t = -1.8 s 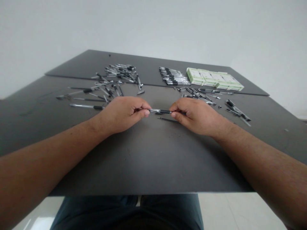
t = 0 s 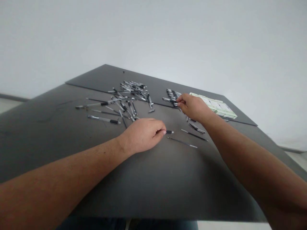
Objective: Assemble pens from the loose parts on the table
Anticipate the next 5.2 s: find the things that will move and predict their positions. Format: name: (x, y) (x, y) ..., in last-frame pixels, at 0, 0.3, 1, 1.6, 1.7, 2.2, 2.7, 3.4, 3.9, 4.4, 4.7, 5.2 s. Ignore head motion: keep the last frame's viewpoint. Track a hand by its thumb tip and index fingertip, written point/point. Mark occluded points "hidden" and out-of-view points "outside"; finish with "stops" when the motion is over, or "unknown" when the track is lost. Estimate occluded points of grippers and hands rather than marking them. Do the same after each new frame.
capped clear pen with black grip: (175, 101) hidden hidden (159, 91) stops
clear pen barrel with black grip: (164, 132) (164, 132) (164, 132) (164, 132) (164, 132) (164, 132) (162, 132) (162, 129) (191, 137) (184, 136) stops
left hand: (163, 130)/(162, 134) (166, 133)/(163, 137) (167, 135)/(163, 138) (162, 132)/(162, 135) (161, 131)/(161, 134) (159, 130)/(157, 132) (153, 132)/(150, 131) (153, 129)/(150, 130) (167, 136)/(165, 137) (158, 129)/(160, 129) (159, 131)/(160, 131) (160, 132)/(160, 132)

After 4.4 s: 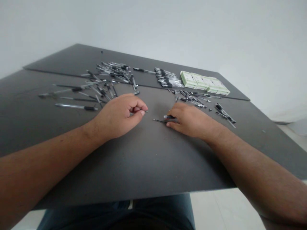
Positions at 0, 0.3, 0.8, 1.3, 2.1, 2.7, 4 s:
clear pen barrel with black grip: (171, 117) (170, 118) (170, 119) (168, 118) (160, 119) stops
thin black ink refill: (164, 121) (164, 122) (163, 121) (162, 121) (156, 123) (156, 124) (152, 120)
left hand: (140, 111)/(144, 112) (141, 113)/(144, 114) (143, 115)/(145, 116) (142, 116)/(144, 117) (144, 116)/(146, 116) (144, 117)/(146, 117) (150, 121)/(147, 122)
right hand: (168, 123)/(167, 121) (168, 121)/(169, 122) (169, 121)/(169, 121) (168, 120)/(168, 119) (159, 121)/(158, 119) (159, 121)/(158, 119) (160, 119)/(152, 118)

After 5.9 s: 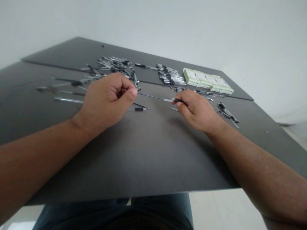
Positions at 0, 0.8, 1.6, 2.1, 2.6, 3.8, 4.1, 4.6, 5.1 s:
clear pen barrel with black grip: (179, 101) (179, 102) (178, 102) (179, 102) (175, 106) (171, 109) (176, 103) (176, 104) (174, 105)
thin black ink refill: (155, 97) (154, 97) (154, 97) (154, 97) (161, 105) (160, 102) hidden hidden hidden
left hand: (133, 90)/(130, 95) (131, 89)/(130, 94) (131, 89)/(130, 93) (132, 89)/(130, 94) (143, 103)/(143, 105) (137, 98)/(138, 95) (119, 85)/(122, 84) (101, 80)/(104, 81) (118, 94)/(119, 94)
right hand: (178, 103)/(172, 105) (177, 105)/(171, 106) (177, 106)/(171, 107) (177, 106)/(171, 107) (173, 109)/(163, 106) (165, 110)/(164, 110) (167, 102)/(169, 103) (168, 103)/(171, 104) (167, 106)/(167, 105)

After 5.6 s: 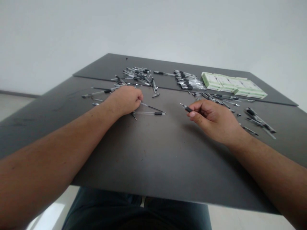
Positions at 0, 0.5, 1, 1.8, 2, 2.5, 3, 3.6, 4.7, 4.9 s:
clear pen barrel with black grip: (193, 112) (193, 114) (196, 111) (194, 114) (193, 114) (193, 115) (192, 116) (191, 117) (186, 121) (186, 121)
small silver pen tip cone: hidden hidden (168, 136) (166, 131) (164, 129) (162, 129) (162, 128) (164, 118) (169, 112) (170, 113)
left hand: (137, 100)/(140, 101) (139, 99)/(144, 100) (166, 134)/(171, 138) (162, 129)/(161, 132) (162, 127)/(161, 130) (158, 126)/(160, 130) (159, 125)/(161, 129) (163, 119)/(163, 118) (171, 114)/(166, 112) (172, 115)/(167, 113)
right hand: (186, 113)/(186, 112) (188, 114)/(185, 113) (189, 111)/(187, 110) (186, 114)/(185, 114) (186, 115)/(185, 114) (187, 116)/(185, 115) (188, 116)/(185, 116) (187, 118)/(184, 118) (183, 122)/(181, 123) (183, 122)/(181, 123)

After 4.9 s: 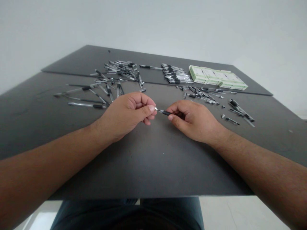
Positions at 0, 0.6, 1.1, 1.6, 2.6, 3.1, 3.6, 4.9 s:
small silver pen tip cone: (155, 109) (158, 112) (158, 112) (159, 114) (158, 115) (159, 112) (158, 115) (157, 114)
left hand: (157, 110)/(153, 109) (156, 113)/(155, 113) (155, 113)/(155, 113) (155, 114)/(154, 115) (154, 115)/(156, 116) (157, 118)/(158, 112) (157, 117)/(156, 118) (154, 114)/(153, 117)
right hand: (170, 117)/(168, 118) (167, 118)/(163, 118) (166, 120)/(166, 120) (167, 119)/(166, 121) (166, 121)/(166, 121) (167, 120)/(168, 120) (165, 122)/(165, 122) (167, 120)/(169, 123)

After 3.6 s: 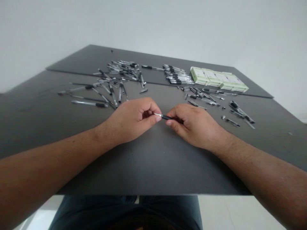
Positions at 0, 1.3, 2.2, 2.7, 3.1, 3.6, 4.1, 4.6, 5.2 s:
clear pen barrel with black grip: (173, 119) (172, 118) (181, 102) (179, 105) (179, 100) (180, 101) (179, 104) (178, 108) (177, 110)
small silver pen tip cone: (159, 115) (158, 114) (170, 92) (165, 95) (167, 91) (167, 91) (165, 97) (164, 100) hidden
clear pen cap with black clip: (144, 91) (144, 91) (144, 91) (144, 91) (145, 91) (148, 86) (150, 91) (152, 91) (162, 102)
left hand: (158, 116)/(157, 118) (156, 113)/(154, 117) (132, 92)/(135, 91) (140, 100)/(142, 92) (139, 91)/(144, 90) (141, 88)/(146, 87) (149, 88)/(145, 87) (151, 91)/(148, 89) (159, 102)/(159, 100)
right hand: (166, 122)/(166, 122) (168, 120)/(169, 123) (176, 104)/(179, 108) (175, 106)/(176, 109) (177, 102)/(176, 105) (177, 103)/(176, 105) (176, 107)/(176, 108) (176, 109)/(175, 111) (175, 112)/(173, 113)

